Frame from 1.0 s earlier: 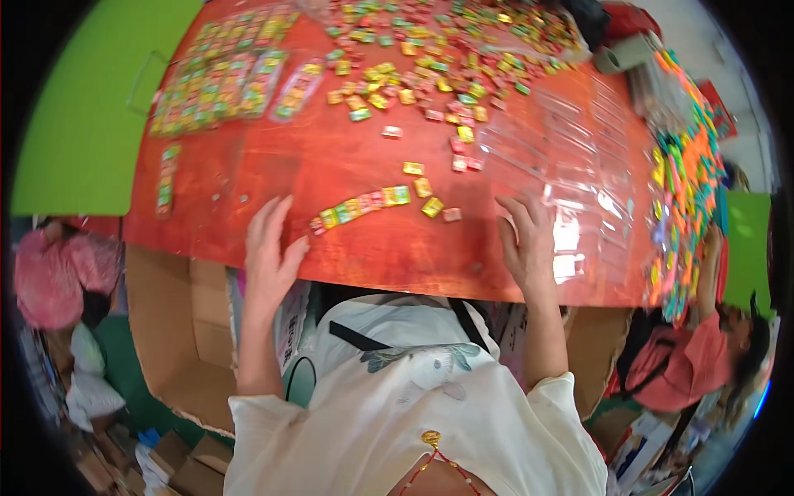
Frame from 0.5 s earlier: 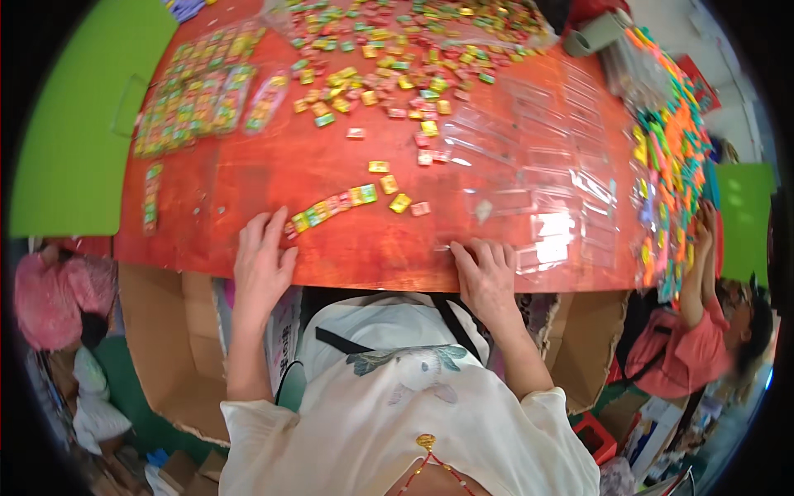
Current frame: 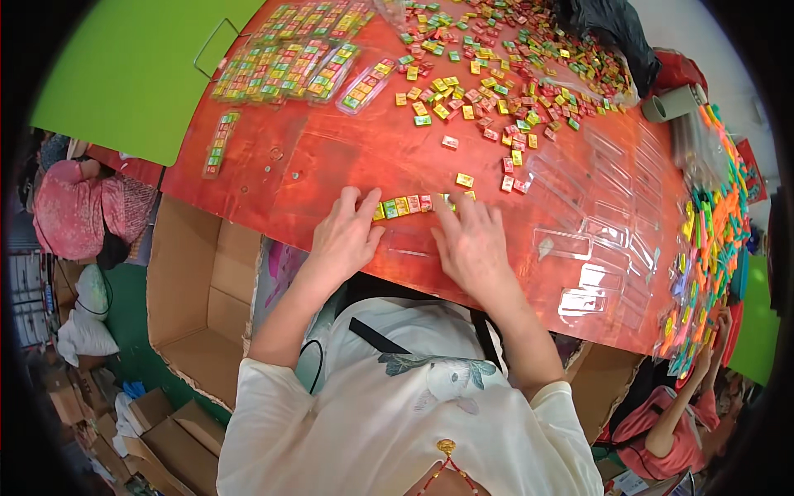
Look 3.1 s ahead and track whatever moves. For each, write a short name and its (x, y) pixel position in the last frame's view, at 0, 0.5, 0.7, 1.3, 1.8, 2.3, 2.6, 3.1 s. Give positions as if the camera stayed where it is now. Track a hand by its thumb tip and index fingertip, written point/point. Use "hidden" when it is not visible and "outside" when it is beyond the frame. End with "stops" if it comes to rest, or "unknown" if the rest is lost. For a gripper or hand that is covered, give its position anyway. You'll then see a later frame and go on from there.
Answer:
row of colorful wrapped blocks: (402, 206) (408, 205) (427, 237) (437, 244) (427, 242) (410, 240) stops
green wrapped block: (450, 202) (465, 222) (470, 229) (485, 250) (491, 252) stops
left hand: (377, 231)/(373, 192) (392, 219)/(397, 197) (408, 244)/(418, 220) (414, 266)/(413, 215) (410, 265)/(404, 212) (406, 252)/(405, 211) (406, 249)/(408, 210) (413, 253)/(410, 205)
right hand: (439, 233)/(435, 202) (435, 207)/(434, 196) (456, 248)/(455, 228) (486, 268)/(492, 238) (477, 269)/(478, 246) (419, 257)/(418, 229) (426, 260)/(424, 233) (427, 262)/(424, 236)

